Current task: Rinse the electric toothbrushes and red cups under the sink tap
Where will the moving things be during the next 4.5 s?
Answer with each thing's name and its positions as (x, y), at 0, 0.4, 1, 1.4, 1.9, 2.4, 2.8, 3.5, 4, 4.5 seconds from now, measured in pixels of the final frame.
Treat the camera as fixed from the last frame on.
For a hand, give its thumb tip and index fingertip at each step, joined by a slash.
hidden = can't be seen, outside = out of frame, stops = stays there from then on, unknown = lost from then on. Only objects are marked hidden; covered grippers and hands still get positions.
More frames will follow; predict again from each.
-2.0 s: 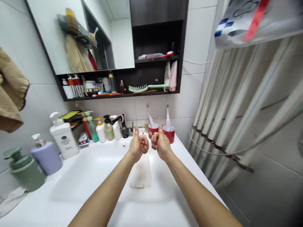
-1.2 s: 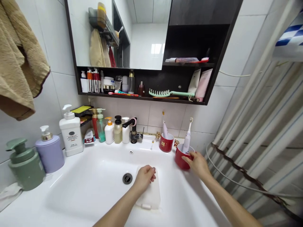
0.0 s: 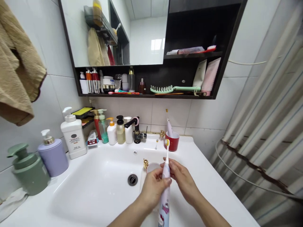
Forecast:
Hello Kitty electric toothbrush handle: (165, 195) (174, 199) (176, 199) (176, 200) (176, 202) (166, 193) (169, 199) (176, 200) (176, 201) (173, 201)
white brush head with yellow bristles: (167, 149) (179, 152) (180, 153) (179, 154) (178, 155) (162, 144) (178, 155) (180, 155) stops
left hand: (172, 178)/(171, 172) (171, 177)/(179, 189) (168, 176)/(182, 195) (170, 177)/(183, 202) (173, 179)/(181, 200) (163, 168)/(170, 174) (166, 172)/(175, 184) (169, 176)/(182, 195) (168, 175)/(182, 194) (171, 177)/(180, 190)
right hand: (170, 165)/(164, 161) (179, 163)/(173, 165) (178, 163)/(175, 166) (177, 164)/(175, 167) (178, 163)/(174, 167) (170, 167)/(163, 164) (176, 163)/(170, 163) (178, 162)/(175, 167) (179, 162)/(173, 165) (178, 162)/(174, 168)

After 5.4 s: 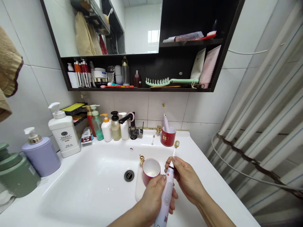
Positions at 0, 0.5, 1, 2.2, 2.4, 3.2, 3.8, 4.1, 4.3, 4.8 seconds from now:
Hello Kitty electric toothbrush handle: (166, 197) (166, 197) (168, 199) (168, 201) (149, 181) (147, 170) (154, 180) (167, 189) stops
white brush head with yellow bristles: (175, 149) (173, 148) (172, 149) (188, 145) (171, 147) (146, 138) stops
white brush head with yellow-grey bristles: (153, 139) (153, 139) (153, 139) (153, 139) (153, 139) (159, 140) (164, 142) (179, 149) stops
left hand: (164, 174)/(172, 185) (164, 173)/(173, 185) (165, 175)/(176, 193) (162, 172)/(173, 186) (148, 157)/(154, 163) (140, 152)/(151, 159) (150, 159)/(161, 170) (163, 171)/(175, 186) stops
right hand: (172, 158)/(169, 164) (171, 159)/(167, 165) (171, 159)/(166, 165) (182, 153)/(177, 156) (171, 155)/(168, 155) (148, 136)/(149, 135) (162, 142)/(159, 145) (177, 150)/(175, 151) stops

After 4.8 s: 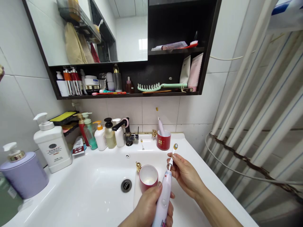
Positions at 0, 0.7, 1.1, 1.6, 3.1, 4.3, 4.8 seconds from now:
Hello Kitty electric toothbrush handle: (163, 200) (161, 201) (158, 198) (157, 197) (164, 197) (140, 181) (141, 188)
white brush head with yellow-grey bristles: (174, 152) (170, 150) (166, 150) (164, 149) (173, 145) (121, 148) (121, 149)
left hand: (159, 180)/(173, 196) (158, 179)/(171, 192) (153, 176)/(169, 191) (155, 178)/(168, 191) (160, 183)/(168, 195) (130, 153)/(134, 157) (129, 154)/(132, 156)
right hand: (172, 155)/(168, 156) (168, 158)/(164, 163) (166, 160)/(160, 166) (165, 161)/(160, 169) (171, 156)/(164, 160) (147, 189)/(142, 173) (145, 189)/(140, 173)

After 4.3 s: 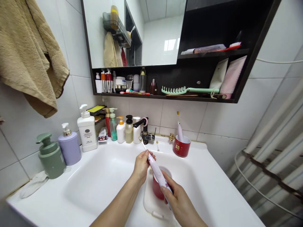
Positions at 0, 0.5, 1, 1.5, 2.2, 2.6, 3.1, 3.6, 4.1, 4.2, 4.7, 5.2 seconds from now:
red cup with gold handle: (160, 183) (160, 183) (160, 183) (163, 188) (204, 177) (209, 160) (204, 155) stops
red cup with gold handle: (181, 146) (181, 146) (181, 146) (181, 146) (181, 146) (181, 146) (183, 153) (166, 183) (166, 175) stops
Hello Kitty electric toothbrush handle: (159, 176) (159, 182) (161, 186) (165, 165) (201, 153) (208, 138) (204, 136) stops
pink and blue electric toothbrush handle: (180, 132) (180, 132) (180, 132) (180, 132) (180, 132) (180, 132) (181, 137) (163, 161) (176, 180) (174, 193) (168, 195) (166, 194)
white brush head with yellow-grey bristles: (143, 143) (143, 144) (146, 142) (166, 137) (202, 127) (210, 121) (205, 120) stops
white brush head with yellow bristles: (178, 116) (178, 116) (178, 116) (178, 116) (178, 116) (178, 116) (180, 119) (160, 139) (164, 135) (156, 145) (152, 146) (150, 146)
left hand: (150, 150)/(152, 155) (148, 150)/(150, 154) (150, 151)/(153, 154) (160, 186)/(164, 182) (202, 176)/(206, 176) (210, 156)/(213, 156) (182, 154)/(185, 155) (164, 182)/(167, 183) (160, 154)/(163, 154) (161, 154)/(164, 156) (158, 155)/(159, 158) (155, 154)/(157, 156)
right hand: (162, 187)/(158, 171) (161, 186)/(157, 171) (160, 184)/(154, 176) (164, 164)/(163, 164) (201, 156)/(198, 158) (207, 145)/(206, 144) (204, 141)/(203, 139) (162, 164)/(161, 164) (171, 169)/(169, 166) (168, 179)/(166, 175) (162, 185)/(160, 188) (161, 186)/(158, 187)

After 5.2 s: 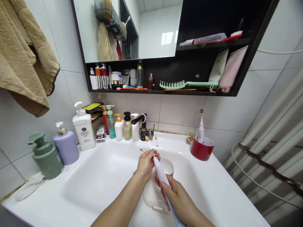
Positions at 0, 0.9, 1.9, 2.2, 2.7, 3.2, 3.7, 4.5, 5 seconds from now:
pink and blue electric toothbrush handle: (166, 189) (165, 186) (172, 173) (170, 173) (163, 187) (164, 187) (165, 187) (166, 185) (167, 187)
white brush head with yellow bristles: (156, 141) (156, 141) (156, 141) (154, 142) (148, 142) (149, 143) (150, 142) (153, 144) (154, 143)
white brush head with yellow bristles: (149, 143) (145, 143) (163, 142) stops
left hand: (154, 150)/(156, 152) (151, 149)/(152, 151) (160, 142)/(160, 143) unknown
right hand: (161, 181)/(158, 182) (162, 183)/(158, 181) (171, 174)/(164, 169) (169, 174)/(165, 173) (159, 182)/(159, 187) (161, 180)/(161, 188) (161, 180)/(160, 185) (162, 179)/(160, 183) (164, 177)/(162, 187)

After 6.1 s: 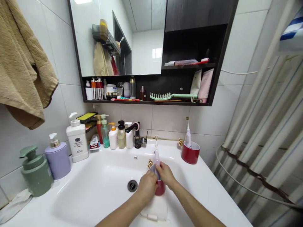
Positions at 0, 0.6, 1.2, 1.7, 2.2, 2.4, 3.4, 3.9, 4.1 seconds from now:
red cup with gold handle: (190, 153) (190, 153) (190, 153) (190, 153) (190, 153) (194, 164) (154, 179) stops
red cup with gold handle: (159, 183) (172, 150) (170, 147) stops
Hello Kitty electric toothbrush handle: (188, 137) (188, 137) (188, 137) (188, 137) (189, 139) (191, 146) (144, 161) (159, 186) (158, 188)
pink and blue electric toothbrush handle: (157, 164) (170, 135) stops
white brush head with yellow bristles: (156, 141) (169, 120) stops
white brush head with yellow-grey bristles: (187, 121) (187, 121) (187, 121) (187, 121) (188, 121) (188, 125) (127, 137) (144, 148) (142, 150)
left hand: (156, 185)/(161, 185) (171, 149)/(172, 148) (175, 141)/(164, 127) (163, 134)/(175, 151) (158, 156)/(164, 174) (161, 162)/(163, 171) (139, 149)/(138, 149) (150, 158)/(152, 161) (147, 158)/(148, 160)
right hand: (157, 163)/(155, 167) (175, 145)/(176, 143) (182, 142)/(187, 131) (191, 139)/(185, 154) (189, 151)/(192, 153) (191, 163)/(195, 166) (156, 182)/(156, 181) (157, 182)/(152, 179) (156, 184)/(152, 187)

